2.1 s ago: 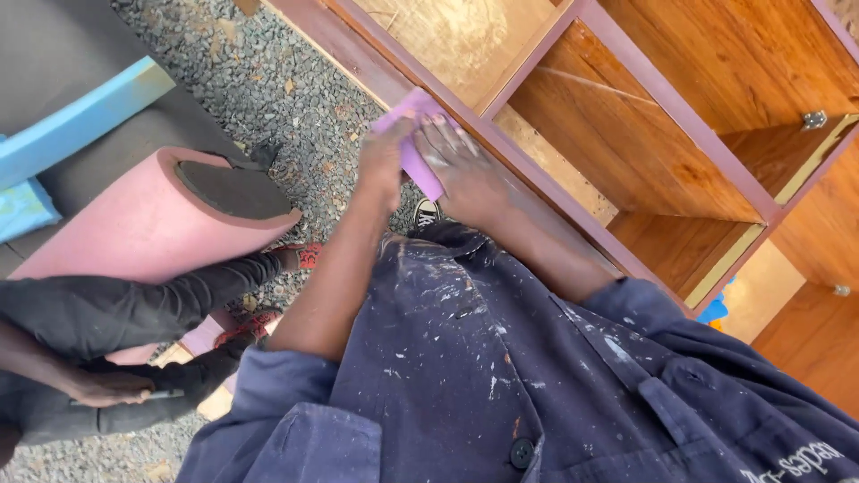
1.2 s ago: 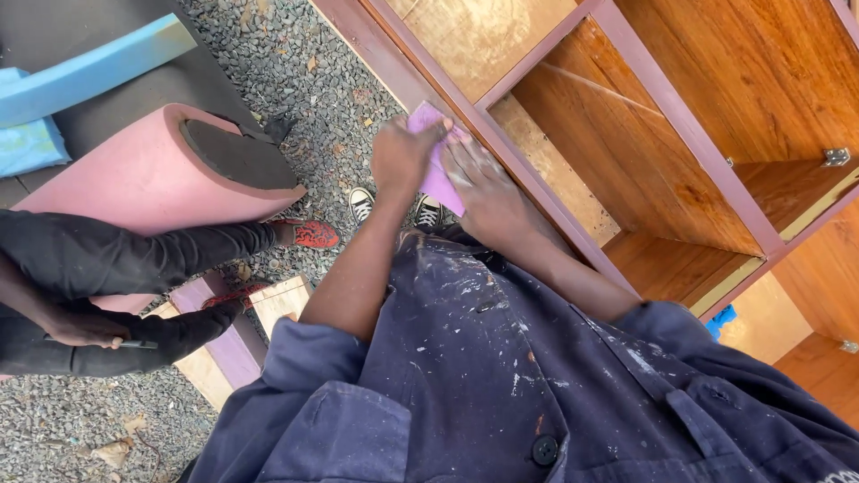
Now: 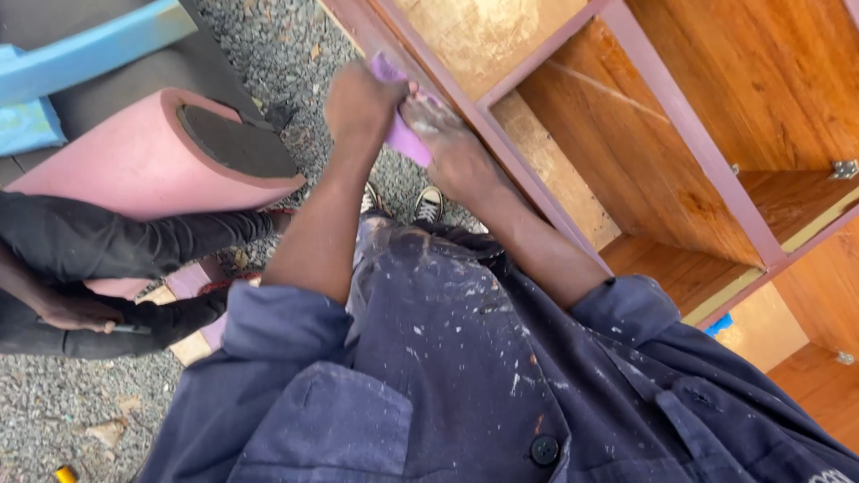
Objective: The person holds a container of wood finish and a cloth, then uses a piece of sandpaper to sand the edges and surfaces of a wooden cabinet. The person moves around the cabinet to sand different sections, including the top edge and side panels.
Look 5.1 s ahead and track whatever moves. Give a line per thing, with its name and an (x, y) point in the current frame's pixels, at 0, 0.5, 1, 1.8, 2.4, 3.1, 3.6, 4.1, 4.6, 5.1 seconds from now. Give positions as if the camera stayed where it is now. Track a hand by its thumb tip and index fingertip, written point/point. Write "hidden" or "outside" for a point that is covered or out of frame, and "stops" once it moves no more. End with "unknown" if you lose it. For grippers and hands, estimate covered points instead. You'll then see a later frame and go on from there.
purple sandpaper sheet: (401, 110) (416, 121) (434, 149) (429, 137) (432, 146) (388, 94) (420, 143) outside (391, 99) outside
left hand: (407, 89)/(391, 98) (416, 78)/(398, 97) (437, 115)/(412, 116) (448, 120)/(410, 138) (454, 132)/(418, 151) (411, 64)/(346, 73) (424, 108)/(406, 138) outside (377, 57)/(367, 86) outside
right hand: (437, 149)/(402, 110) (445, 159)/(411, 115) (452, 182)/(428, 140) (445, 192)/(432, 147) (445, 201)/(437, 156) (400, 151)/(394, 103) (450, 183)/(430, 144) outside (425, 161)/(410, 124) outside

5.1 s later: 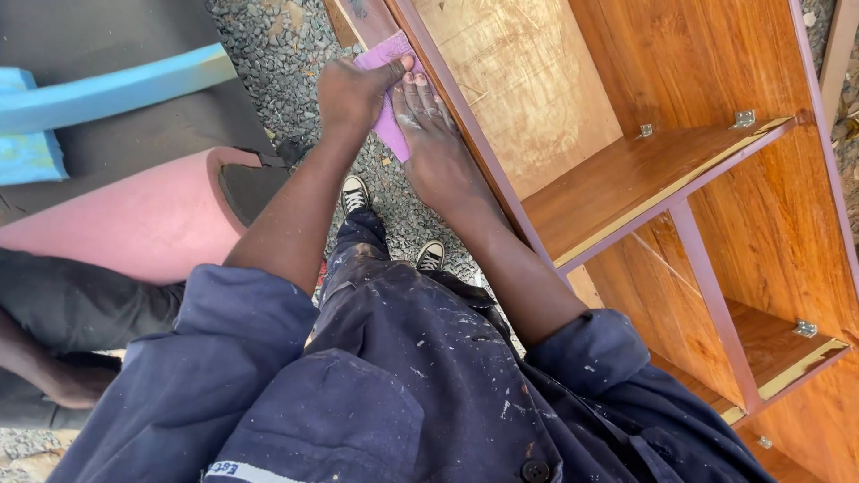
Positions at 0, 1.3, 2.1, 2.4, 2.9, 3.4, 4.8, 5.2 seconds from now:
purple sandpaper sheet: (389, 91) (432, 176) (399, 133) (349, 29) (363, 58) outside (379, 84) (391, 72)
left hand: (413, 76)/(382, 102) (450, 144)/(421, 158) (410, 112)/(390, 132) outside/(343, 28) (365, 14)/(339, 47) outside/(300, 2) outside (310, 33)/outside
right hand: (413, 159)/(391, 96) (448, 230)/(434, 171) (418, 191)/(400, 132) (375, 94)/(351, 22) (390, 112)/(365, 50) (344, 60)/outside (362, 131)/(384, 80) (387, 99)/(404, 93)

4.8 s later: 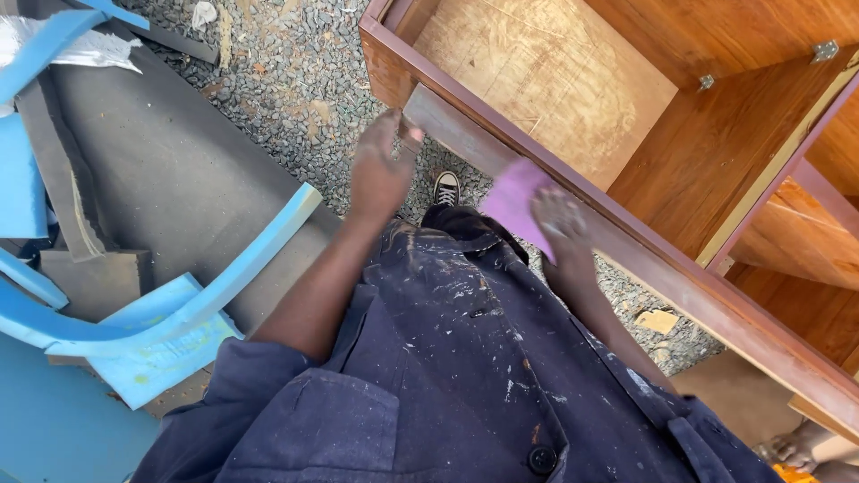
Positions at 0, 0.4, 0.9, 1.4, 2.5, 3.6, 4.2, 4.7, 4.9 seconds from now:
purple sandpaper sheet: (521, 204) (546, 204) (577, 181) (482, 144) (511, 232) (470, 163) (456, 151) (476, 180) (452, 149)
left hand: (414, 129)/(403, 116) (457, 193)/(471, 145) (491, 176)/(495, 148) (492, 123)/(505, 109) (486, 194)/(532, 194) (422, 96)/(383, 106) (426, 86)/(405, 102) (417, 96)/(413, 90) (406, 111)/(406, 91)
right hand: (522, 246)/(525, 199) (555, 228)/(561, 213) (578, 195)/(583, 182) (489, 124)/(486, 115) (544, 216)/(524, 204) (484, 137)/(479, 154) (475, 118)/(463, 150) (490, 147)/(488, 176) (470, 111)/(469, 141)

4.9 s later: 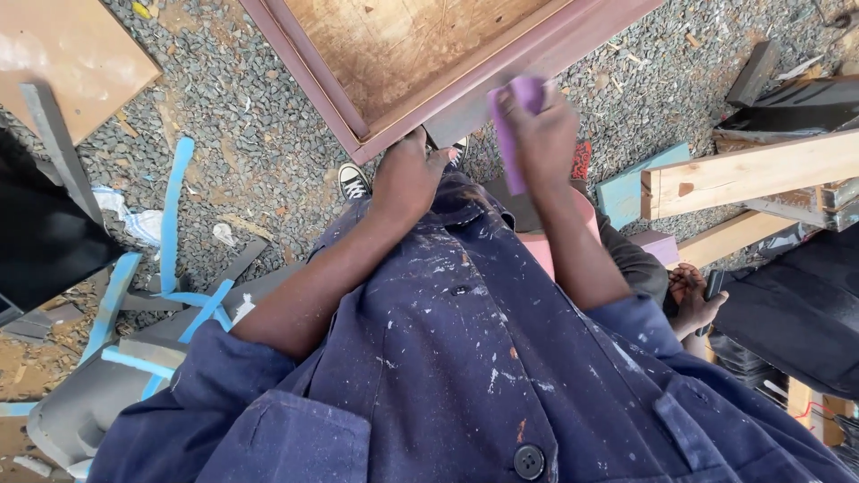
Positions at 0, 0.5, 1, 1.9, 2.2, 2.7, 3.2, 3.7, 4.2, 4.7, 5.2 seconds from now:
purple sandpaper sheet: (517, 123) (548, 93) (541, 104) (486, 144) (529, 108) (496, 141) (496, 142) (522, 114) (534, 104) (501, 126) (476, 155)
left hand: (452, 148)/(425, 133) (451, 146)/(430, 145) (449, 132)/(436, 142) stops
right hand: (495, 88)/(511, 96) (525, 66)/(546, 74) (520, 76)/(534, 82) (480, 100)/(493, 116) (517, 72)/(530, 92) (487, 103)/(494, 119) (480, 107)/(489, 110) (504, 84)/(510, 108) (514, 75)/(524, 82) (499, 94)/(499, 112) (466, 115)/(481, 140)

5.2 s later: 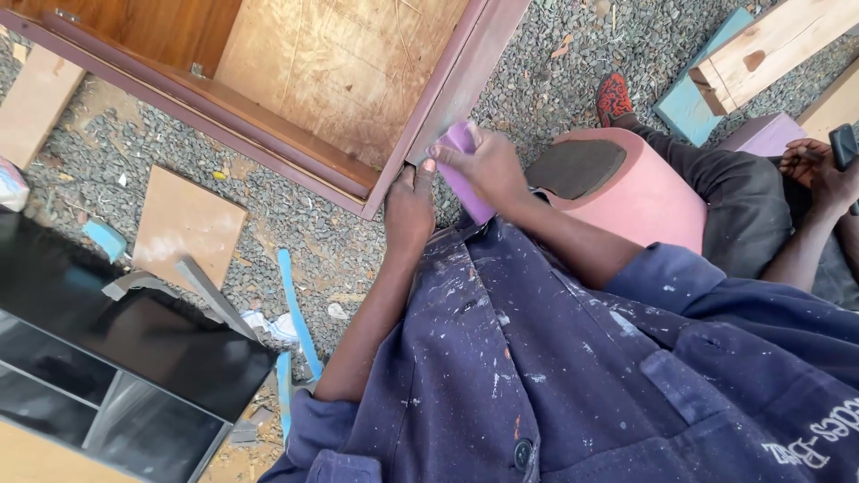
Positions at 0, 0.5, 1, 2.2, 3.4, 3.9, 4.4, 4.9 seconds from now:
purple sandpaper sheet: (464, 166) (474, 131) (473, 126) (494, 102) (468, 156) (485, 126) (460, 171) (481, 150)
left hand: (428, 162)/(416, 174) (428, 161)/(431, 188) (428, 161)/(427, 193) (427, 160)/(417, 168) (430, 162)/(416, 160) (419, 185)/(408, 165) (422, 187)/(409, 164) (439, 192)/(436, 174)
right hand: (438, 140)/(463, 152) (457, 103)/(474, 116) (457, 94)/(474, 124) (472, 71)/(499, 80) (446, 128)/(481, 122) (461, 97)/(484, 114) (430, 153)/(453, 163) (481, 128)/(483, 127)

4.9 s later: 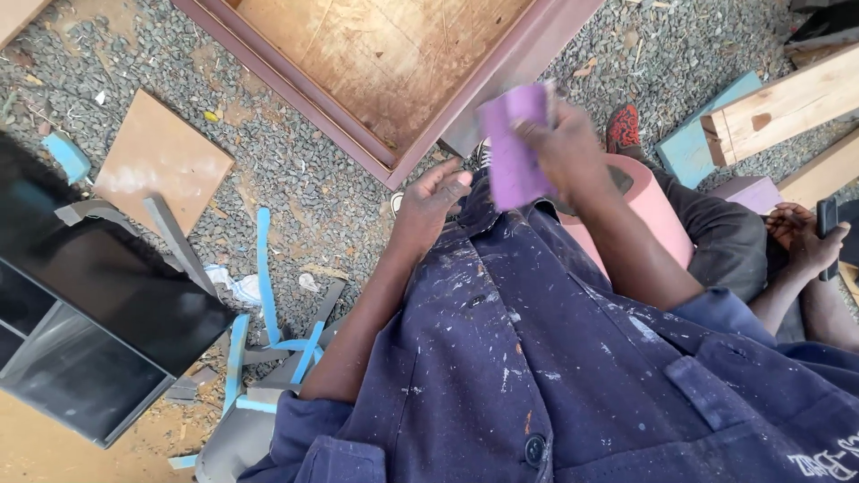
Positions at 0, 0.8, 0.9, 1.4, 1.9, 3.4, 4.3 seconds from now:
purple sandpaper sheet: (517, 145) (480, 144) (482, 151) (552, 69) (534, 63) (555, 42) (479, 117)
left hand: (467, 178)/(463, 160) (486, 151)/(492, 143) (479, 143)/(491, 141) (442, 151)/(455, 167) (440, 146)/(433, 143) (396, 148)/(430, 148) (399, 139)/(426, 145)
right hand: (523, 122)/(524, 122) (488, 167)/(490, 136) (477, 185)/(489, 141) (567, 76)/(550, 62) (532, 90)/(518, 66) (550, 53)/(553, 58) (463, 119)/(476, 117)

